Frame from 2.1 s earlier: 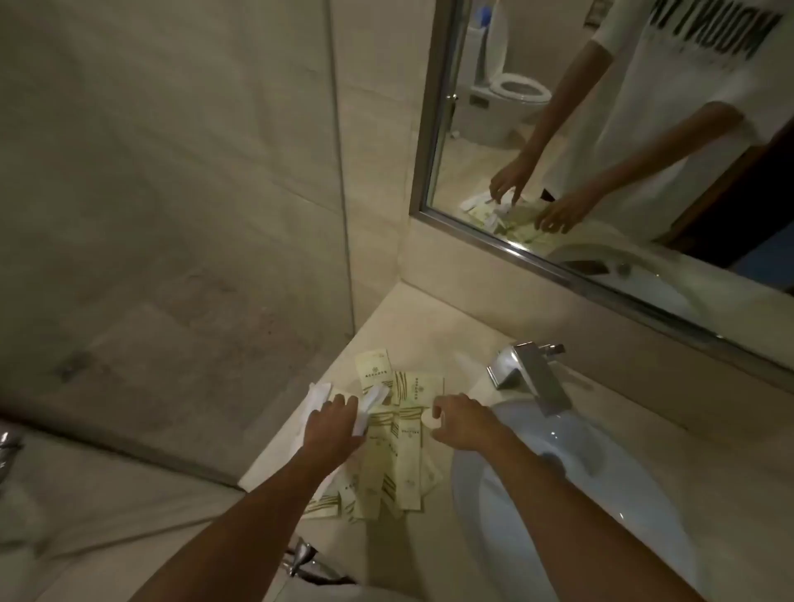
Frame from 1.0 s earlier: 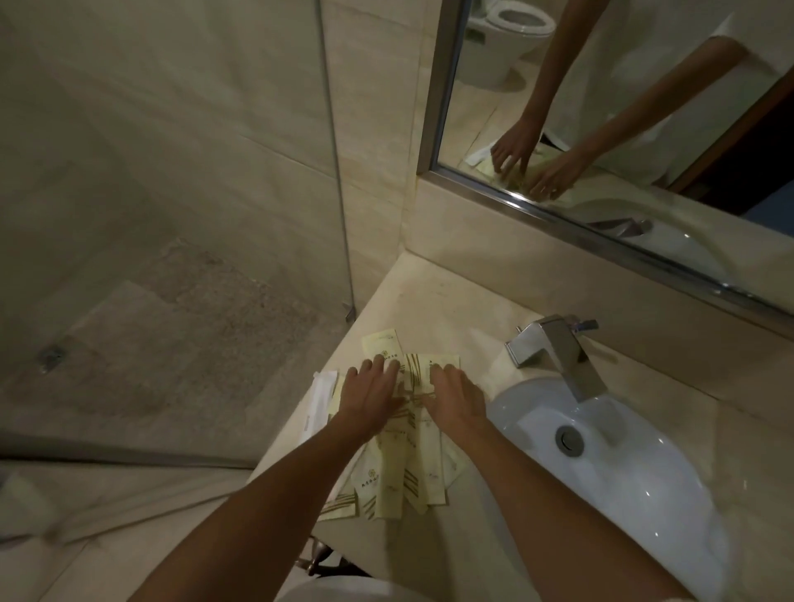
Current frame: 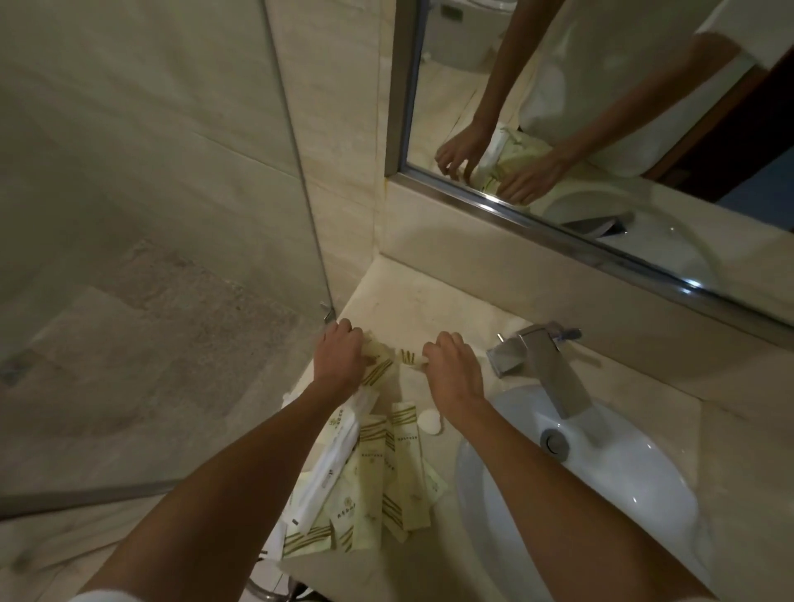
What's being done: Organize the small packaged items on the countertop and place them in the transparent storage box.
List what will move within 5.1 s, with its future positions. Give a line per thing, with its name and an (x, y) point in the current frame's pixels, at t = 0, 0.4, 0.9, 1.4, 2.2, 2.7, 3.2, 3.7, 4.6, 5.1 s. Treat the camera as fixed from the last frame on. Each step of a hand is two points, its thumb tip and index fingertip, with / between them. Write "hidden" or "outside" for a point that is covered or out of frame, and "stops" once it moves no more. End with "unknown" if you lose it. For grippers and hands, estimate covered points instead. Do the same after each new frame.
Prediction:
small yellow striped packet: (376, 365) (424, 370) (556, 455) (642, 509) (683, 518) (761, 578) (746, 592) (745, 595) (756, 589) (756, 589)
small yellow striped packet: (414, 359) (474, 375) (640, 494) outside outside outside hidden hidden hidden hidden
left hand: (374, 355)/(358, 342) (427, 369)/(414, 349) (556, 454)/(558, 437) (652, 519)/(657, 494) (698, 524)/(709, 511) (772, 567)/(784, 555) (754, 587)/(765, 560) (742, 571)/(768, 552) (510, 485)/(500, 481) (365, 506)/(362, 501)
right hand: (435, 364)/(427, 358) (485, 399)/(488, 395) (652, 492)/(649, 480) outside/(791, 554) (765, 593)/(751, 557) outside outside outside (630, 509)/(619, 509) (468, 502)/(459, 493)

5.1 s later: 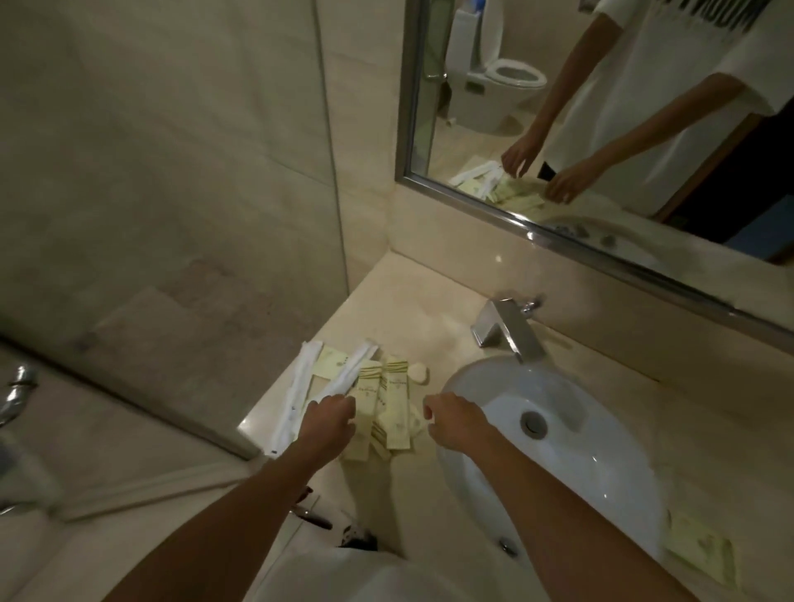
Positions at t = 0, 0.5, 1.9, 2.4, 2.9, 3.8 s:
small yellow striped packet: (417, 423) hidden (417, 426) (421, 414) (425, 405) (557, 468)
small yellow striped packet: hidden hidden hidden (351, 446) (350, 432) (465, 435)
left hand: (355, 416)/(353, 414) (334, 414)/(340, 404) (355, 438)/(343, 391) (362, 427)/(343, 384) (348, 396)/(338, 396) (482, 420)/(485, 406)
right hand: (436, 418)/(430, 414) (412, 431)/(405, 397) (417, 427)/(426, 406) (416, 416)/(429, 402) (421, 410)/(431, 402) (571, 478)/(570, 466)

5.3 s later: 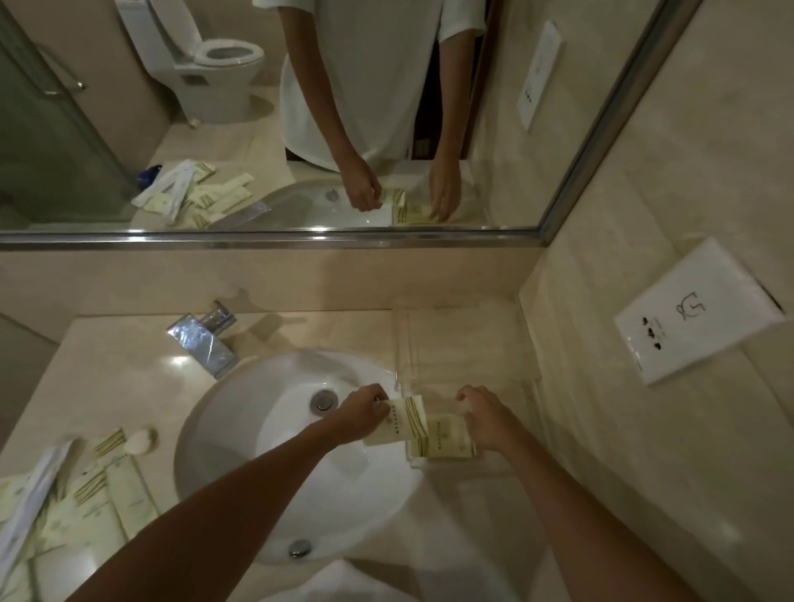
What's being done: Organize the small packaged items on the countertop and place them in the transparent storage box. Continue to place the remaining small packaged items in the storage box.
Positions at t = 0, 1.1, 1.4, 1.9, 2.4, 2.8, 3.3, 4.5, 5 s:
small yellow striped packet: (396, 420) (451, 435) (454, 435) (434, 440) stops
long yellow striped packet: (129, 489) (129, 489) (129, 489) (129, 489) (129, 489) (129, 489) (129, 489) (108, 471) (127, 466)
long yellow striped packet: (102, 519) (102, 519) (102, 519) (102, 519) (102, 519) (102, 519) (102, 519) (102, 519) (118, 490)
left hand: (384, 402)/(386, 407) (442, 446)/(441, 408) (442, 449)/(440, 411) (413, 406)/(406, 393) (253, 433)/(250, 439) (93, 521)/(87, 535) (8, 588)/outside (43, 539)/(33, 554) (100, 500)/(88, 508)
right hand: (470, 412)/(458, 398) (494, 409)/(486, 400) (491, 411)/(485, 403) (486, 397)/(476, 396) (351, 409)/(349, 412) (196, 462)/(194, 468) (101, 514)/(104, 519) (81, 523)/(96, 507) (111, 490)/(110, 495)

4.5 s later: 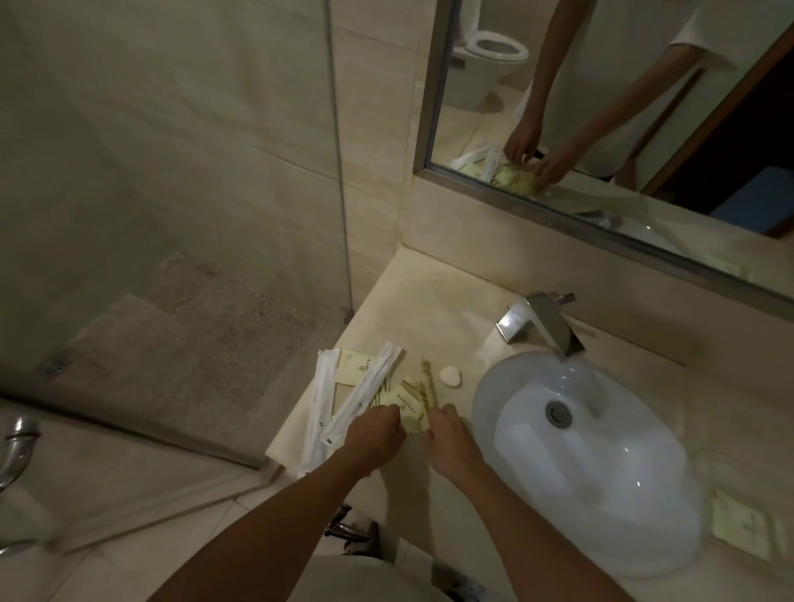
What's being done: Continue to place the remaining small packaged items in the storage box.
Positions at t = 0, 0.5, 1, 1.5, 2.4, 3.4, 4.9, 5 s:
long yellow striped packet: (431, 389) (478, 399) (516, 414) (512, 400) (739, 494) (758, 496) (761, 497) (772, 503)
long yellow striped packet: (416, 403) (434, 408) (436, 400) (429, 397) (636, 448) (675, 455) (707, 462) (733, 471)
left hand: (400, 421)/(394, 429) (440, 412)/(418, 412) (450, 425)/(431, 416) (436, 419)/(434, 427) (619, 456)/(607, 457) (667, 461)/(647, 449) (689, 463)/(695, 443) (709, 467)/(716, 453)
right hand: (427, 424)/(429, 415) (481, 416)/(492, 422) (517, 439)/(541, 447) (518, 423)/(532, 416) (778, 540)/(779, 519) outside/(783, 494) outside outside

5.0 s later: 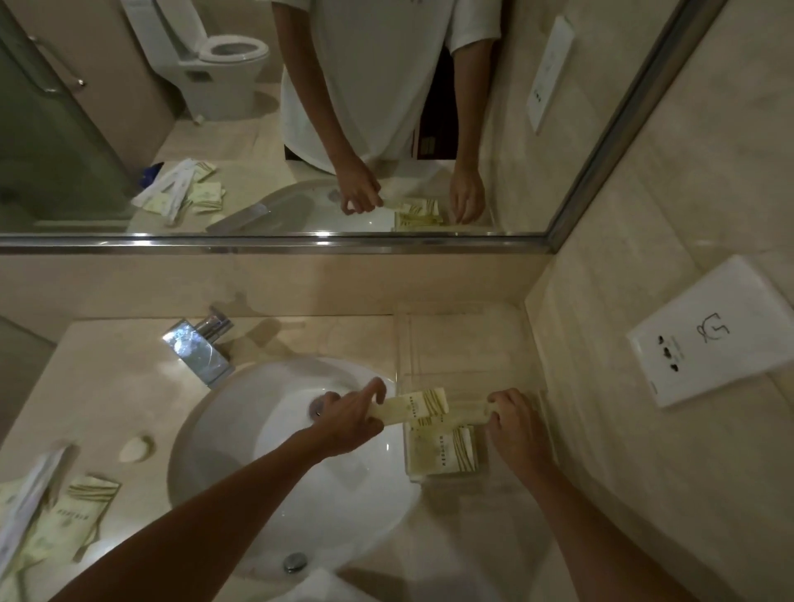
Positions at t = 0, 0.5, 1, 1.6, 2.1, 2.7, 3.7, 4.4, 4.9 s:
long yellow striped packet: (408, 407) (471, 409) stops
wide yellow striped packet: (69, 519) (69, 519) (69, 519) (69, 519) (69, 519) (69, 519) (73, 531) (137, 492) (177, 471)
wide yellow striped packet: (91, 537) (91, 537) (91, 537) (91, 537) (91, 537) hidden hidden (74, 520) (106, 515)
left hand: (376, 419)/(377, 403) (440, 414)/(441, 405) (428, 420)/(447, 402) (407, 411)/(418, 405) (307, 419)/(313, 412) (74, 531)/(85, 517) outside (59, 534)/(69, 495) (105, 517)/(104, 498)
right hand: (499, 420)/(490, 406) (531, 411)/(524, 402) (518, 420)/(510, 412) (511, 411)/(504, 404) (409, 398)/(401, 399) (189, 448)/(185, 454) (71, 532)/(43, 500) (130, 493)/(133, 479) (178, 478)/(181, 463)

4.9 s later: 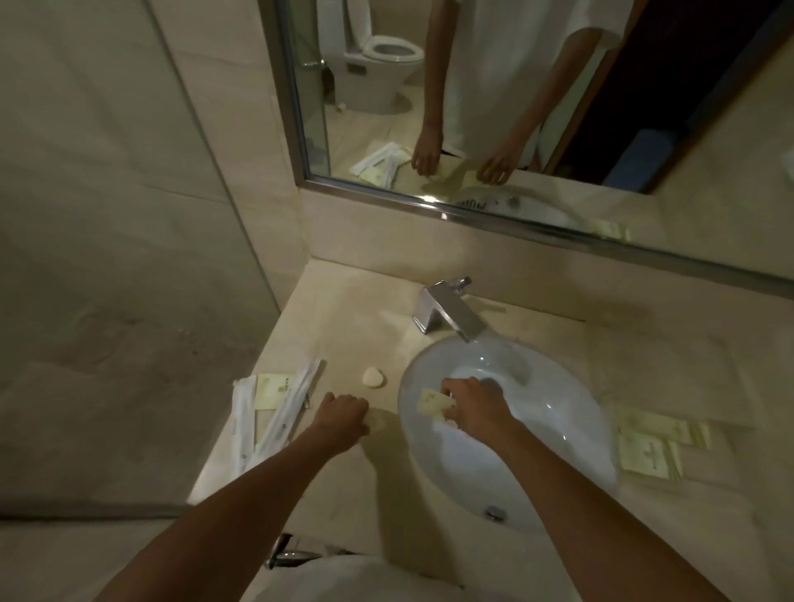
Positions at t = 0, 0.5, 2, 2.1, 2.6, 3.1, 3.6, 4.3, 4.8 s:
wide yellow striped packet: (435, 403) (553, 432) (694, 462) (694, 463) (699, 465) (706, 462) hidden hidden hidden
wide yellow striped packet: (368, 422) (497, 432) (699, 422) (701, 423) (718, 427) (734, 425) (759, 457) (775, 460) (775, 474)
left hand: (368, 424)/(360, 409) (492, 434)/(484, 387) (629, 416)/(641, 404) (629, 418)/(644, 406) (641, 420)/(655, 410) (662, 419)/(662, 412) (691, 451)/(704, 437) (694, 448)/(708, 436) (608, 393)/(613, 389)
right hand: (447, 408)/(448, 397) (568, 434)/(566, 425) (715, 475)/(707, 443) (715, 479)/(702, 449) (718, 477)/(700, 454) (731, 455)/(720, 434) (788, 453)/(779, 434) (786, 448)/(774, 434) (710, 419)/(689, 409)

